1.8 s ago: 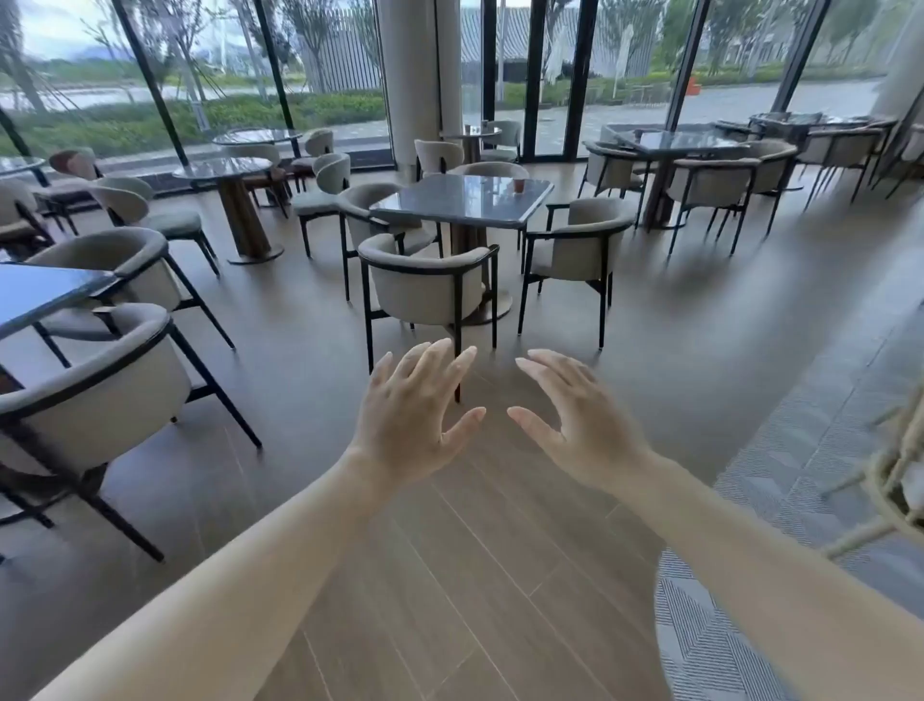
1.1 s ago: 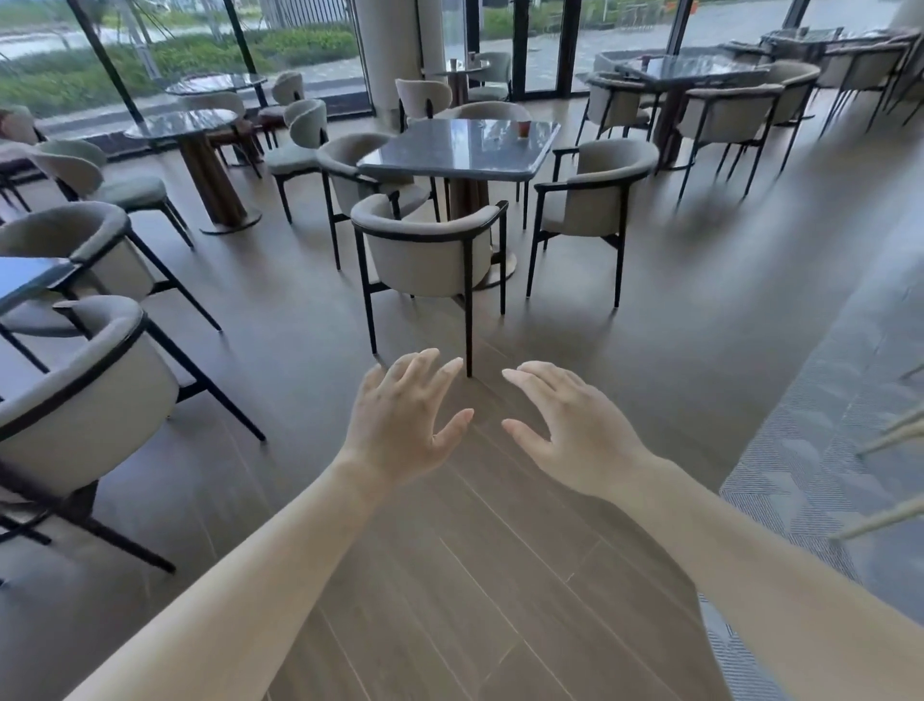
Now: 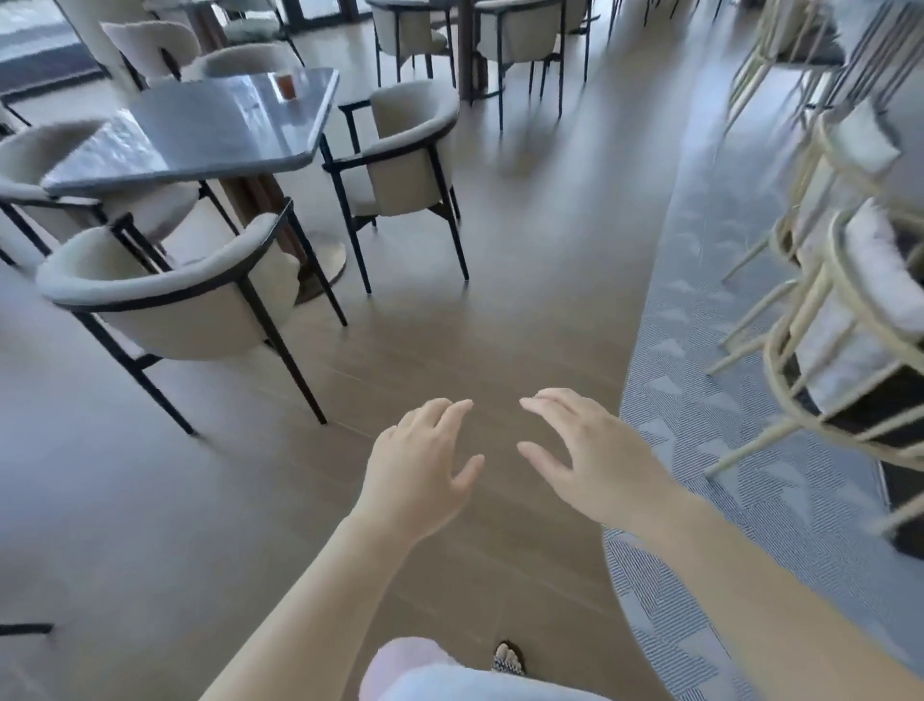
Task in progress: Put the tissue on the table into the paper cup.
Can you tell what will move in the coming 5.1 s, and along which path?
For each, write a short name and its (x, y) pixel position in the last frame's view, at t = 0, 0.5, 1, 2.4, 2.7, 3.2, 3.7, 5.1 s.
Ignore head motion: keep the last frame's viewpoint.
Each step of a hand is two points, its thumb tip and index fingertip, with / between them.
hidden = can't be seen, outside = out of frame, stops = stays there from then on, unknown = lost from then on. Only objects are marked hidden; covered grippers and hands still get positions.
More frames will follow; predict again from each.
left hand: (485, 448)/(471, 390) (455, 278)/(446, 249) (481, 173)/(478, 158) (512, 32)/(508, 31) (504, 29)/(501, 29) outside outside outside/(335, 4)
right hand: (519, 441)/(518, 397) (485, 269)/(479, 247) (500, 169)/(497, 158) (519, 31)/(515, 29) (511, 23)/(506, 21) outside outside outside/(333, 4)

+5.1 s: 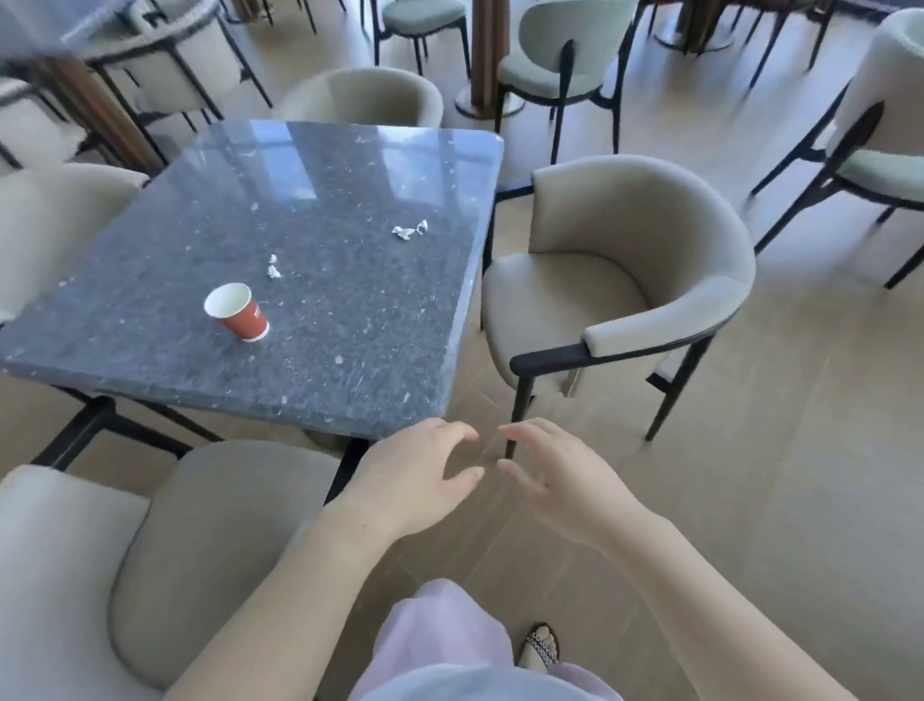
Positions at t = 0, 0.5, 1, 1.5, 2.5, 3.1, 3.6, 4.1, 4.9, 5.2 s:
red paper cup: (238, 312) (238, 312) (238, 312) (229, 307) (268, 285) (276, 287) (316, 288) (355, 268) (363, 256) (366, 239)
small crumpled white tissue: (273, 267) (273, 267) (273, 267) (273, 267) (273, 267) (275, 263) (347, 270) (350, 229) hidden hidden
left hand: (485, 462)/(483, 427) (362, 338)/(362, 323) (298, 301)/(303, 295) (245, 293)/(248, 276) (273, 277)/(257, 252) (280, 279)/(260, 259) (319, 280)/(303, 257) (357, 266)/(337, 243) (358, 250)/(346, 220) (364, 233)/(350, 211)
right hand: (499, 455)/(494, 421) (381, 337)/(376, 320) (330, 302)/(324, 296) (315, 271)/(308, 268) (287, 248)/(277, 245) (287, 276)/(269, 274) (346, 264)/(341, 271) (355, 229)/(347, 229) (399, 226)/(386, 222) (405, 221)/(396, 218)

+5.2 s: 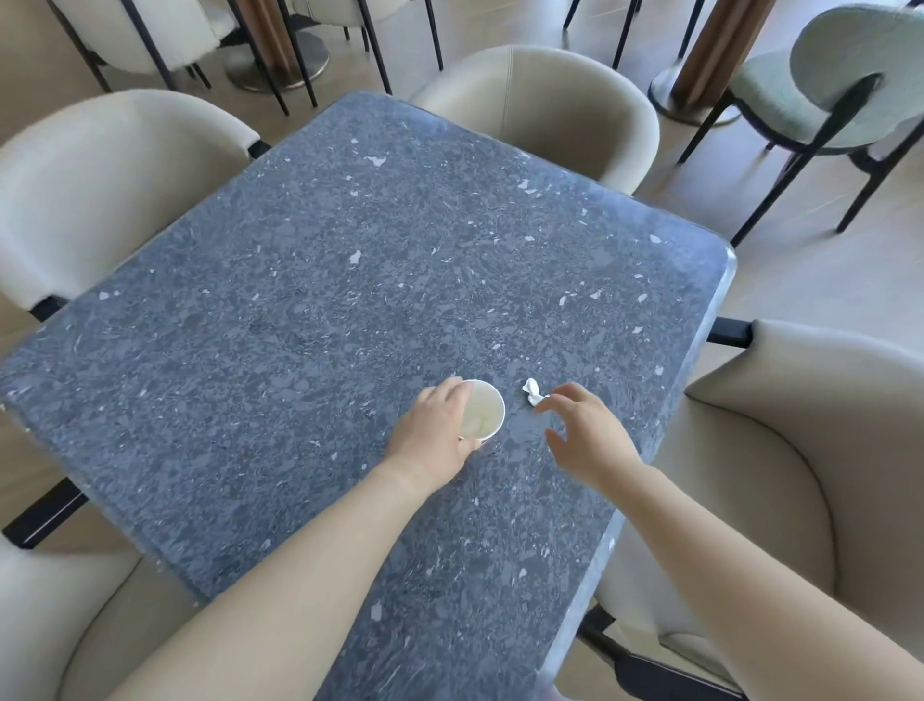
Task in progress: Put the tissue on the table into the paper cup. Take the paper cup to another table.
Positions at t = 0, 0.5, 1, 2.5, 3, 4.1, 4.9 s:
red paper cup: (479, 411) (479, 402) (470, 439) (449, 505) (475, 526) outside hidden
twisted white tissue: (536, 393) (534, 396) (519, 425) (516, 568) (497, 534) hidden hidden
left hand: (481, 433)/(471, 380) (483, 426)/(471, 370) (476, 468)/(461, 405) (423, 524)/(425, 520) (454, 539)/(456, 533) unknown
right hand: (549, 424)/(536, 404) (540, 422)/(528, 392) (514, 429)/(500, 420) (518, 569)/(495, 550) (494, 533)/(477, 513) outside unknown

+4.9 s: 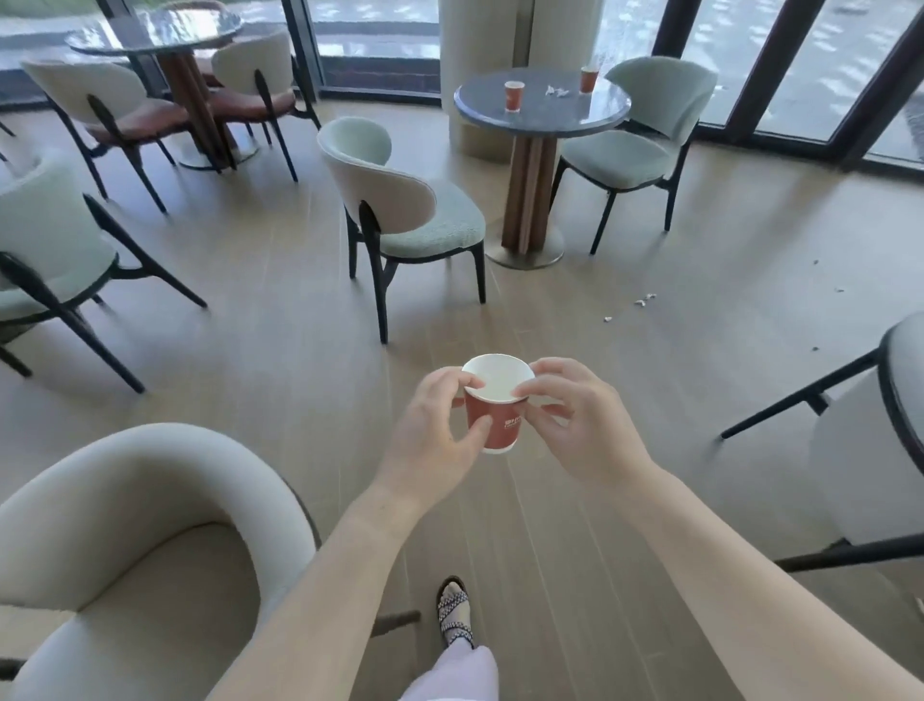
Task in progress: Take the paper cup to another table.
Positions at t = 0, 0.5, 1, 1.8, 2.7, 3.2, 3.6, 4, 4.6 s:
red paper cup: (497, 402) (530, 263) (593, 171) (561, 89) (562, 64) (549, 73) (541, 78) stops
left hand: (489, 418)/(484, 384) (524, 271)/(525, 239) (588, 175)/(586, 168) (556, 91)/(556, 88) (562, 65)/(558, 58) (535, 72)/(534, 64) (521, 89)/(517, 81) (526, 83)/(523, 76) (529, 74)/(524, 68)
right hand: (521, 408)/(511, 400) (547, 267)/(541, 258) (606, 177)/(601, 169) (571, 92)/(569, 88) (569, 70)/(568, 69) (556, 74)/(556, 75) (547, 80)/(547, 81) (545, 79)/(544, 80) (551, 75)/(547, 74)

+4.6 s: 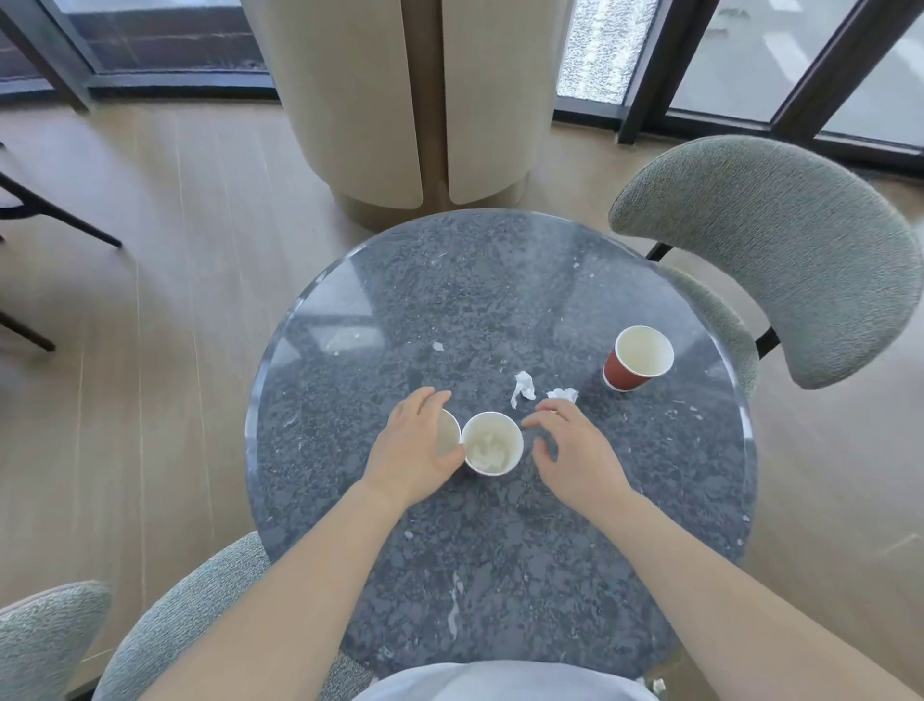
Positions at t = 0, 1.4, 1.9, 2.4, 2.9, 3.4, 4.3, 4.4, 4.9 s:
red paper cup: (491, 444) (491, 444) (491, 444) (513, 442) (643, 441) (691, 420) (730, 383) (735, 377) (717, 340)
red paper cup: (443, 434) (443, 436) (435, 445) (452, 447) (567, 423) (656, 364) (647, 378) (650, 382) (656, 394)
red paper cup: (637, 358) (637, 358) (637, 358) (637, 358) (637, 358) (637, 358) (646, 390) (647, 394) (653, 413)
crumpled white tissue pieces: (541, 390) (508, 390) (495, 448) hidden hidden hidden hidden hidden hidden
left hand: (464, 442)/(444, 387) (463, 424)/(450, 398) (446, 478)/(432, 410) (465, 474)/(447, 412) (594, 455)/(570, 384) (687, 396)/(667, 330) (679, 401)/(648, 345) (680, 404)/(649, 347) (678, 418)/(634, 343)
right hand: (540, 440)/(524, 425) (521, 377)/(505, 375) (508, 445)/(495, 435) (527, 463)/(522, 458) (661, 464)/(642, 461) (725, 447)/(698, 435) (767, 400)/(744, 395) (771, 394)/(750, 388) (758, 369)/(742, 361)

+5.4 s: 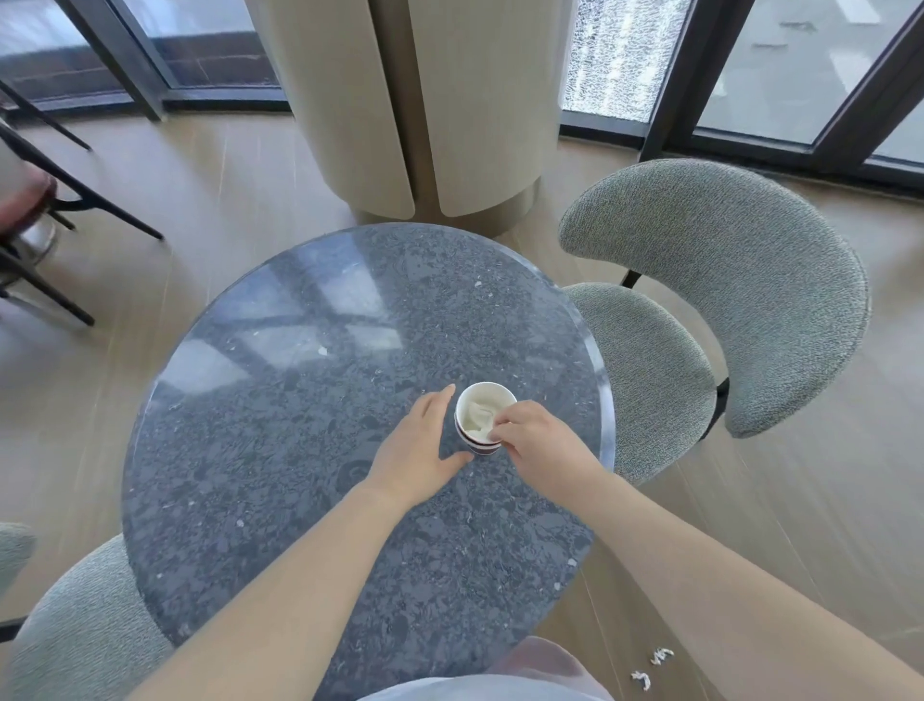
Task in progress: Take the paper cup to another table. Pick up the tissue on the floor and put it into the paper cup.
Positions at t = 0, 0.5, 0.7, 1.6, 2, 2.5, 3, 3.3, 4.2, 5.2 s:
red paper cup: (485, 413) (490, 425) (493, 446) outside outside outside outside outside (580, 697) (609, 673)
red paper cup: (481, 439) (486, 447) (488, 461) outside outside hidden hidden hidden hidden hidden
red paper cup: (481, 448) (484, 458) (486, 478) outside outside hidden hidden hidden hidden hidden
left hand: (473, 448)/(451, 377) (479, 460)/(467, 392) (477, 469)/(486, 424) outside outside outside outside outside outside/(568, 698) (601, 685)/(598, 679)
right hand: (512, 438)/(492, 434) (505, 448)/(494, 445) (499, 460)/(493, 453) outside outside outside outside outside outside (636, 690)/(638, 686)

